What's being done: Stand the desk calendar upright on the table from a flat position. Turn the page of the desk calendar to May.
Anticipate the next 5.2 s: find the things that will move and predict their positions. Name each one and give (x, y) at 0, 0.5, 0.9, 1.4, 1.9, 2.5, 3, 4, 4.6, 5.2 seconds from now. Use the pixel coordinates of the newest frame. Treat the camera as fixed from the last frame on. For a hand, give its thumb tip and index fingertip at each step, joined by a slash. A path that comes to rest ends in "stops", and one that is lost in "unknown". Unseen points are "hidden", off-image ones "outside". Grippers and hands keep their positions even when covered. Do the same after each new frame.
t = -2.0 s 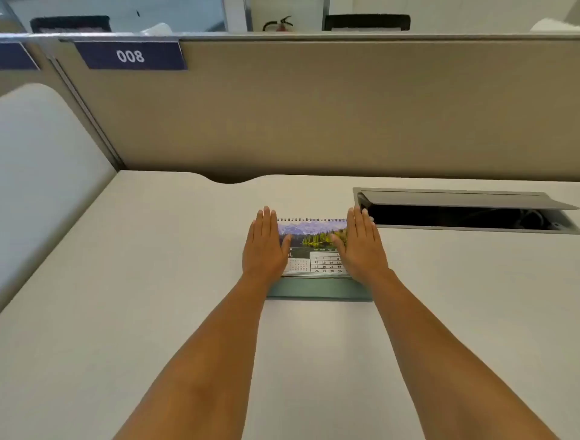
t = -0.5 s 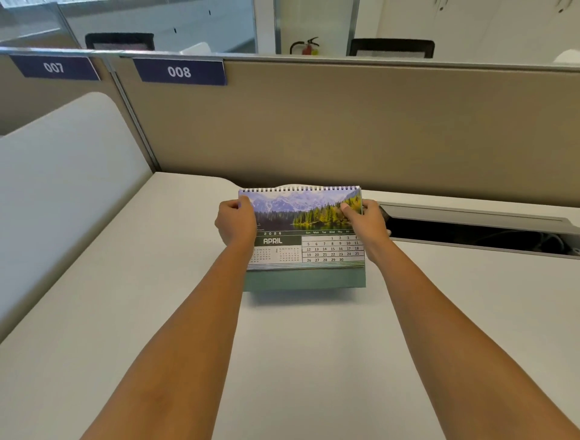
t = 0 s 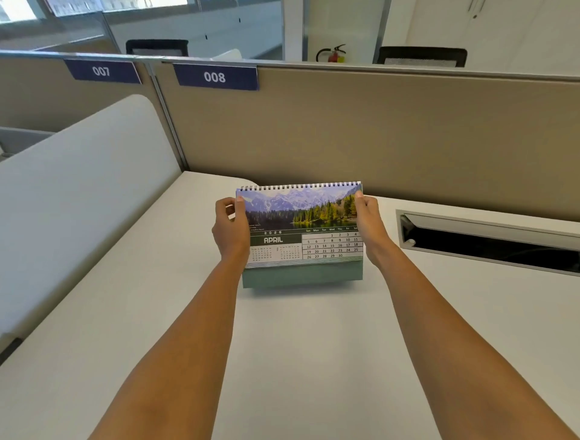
left hand: (239, 198)/(236, 202) (230, 204)/(231, 205) (234, 205)/(233, 209) (232, 208)/(232, 208) (239, 193)/(239, 186) (240, 194)/(238, 189) (239, 194)/(238, 189) (213, 192)/(236, 192) (232, 192)/(235, 185) (239, 195)/(238, 193)
right hand: (360, 192)/(352, 203) (361, 193)/(348, 200) (366, 194)/(349, 198) (366, 197)/(349, 201) (359, 220)/(368, 219) (352, 229)/(360, 229) (357, 236)/(364, 233) (329, 187)/(334, 163) (334, 183)/(331, 184) (356, 198)/(367, 192)

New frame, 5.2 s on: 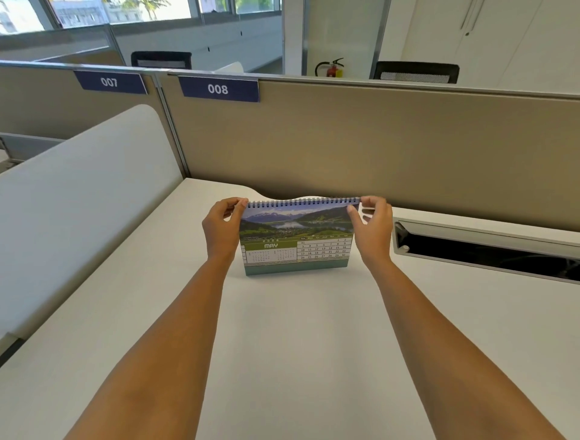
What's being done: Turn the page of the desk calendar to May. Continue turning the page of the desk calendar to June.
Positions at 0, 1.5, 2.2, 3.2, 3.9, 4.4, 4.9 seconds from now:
left hand: (240, 200)/(239, 198) (241, 201)/(239, 198) (221, 199)/(234, 199) (236, 198)/(239, 208) (236, 199)/(239, 206) (232, 205)/(231, 201) (241, 215)/(234, 200)
right hand: (352, 204)/(362, 199) (356, 226)/(363, 231) (344, 182)/(333, 176) (346, 196)/(352, 196) (353, 200)/(354, 196) (359, 206)/(364, 199) (352, 219)/(359, 203)

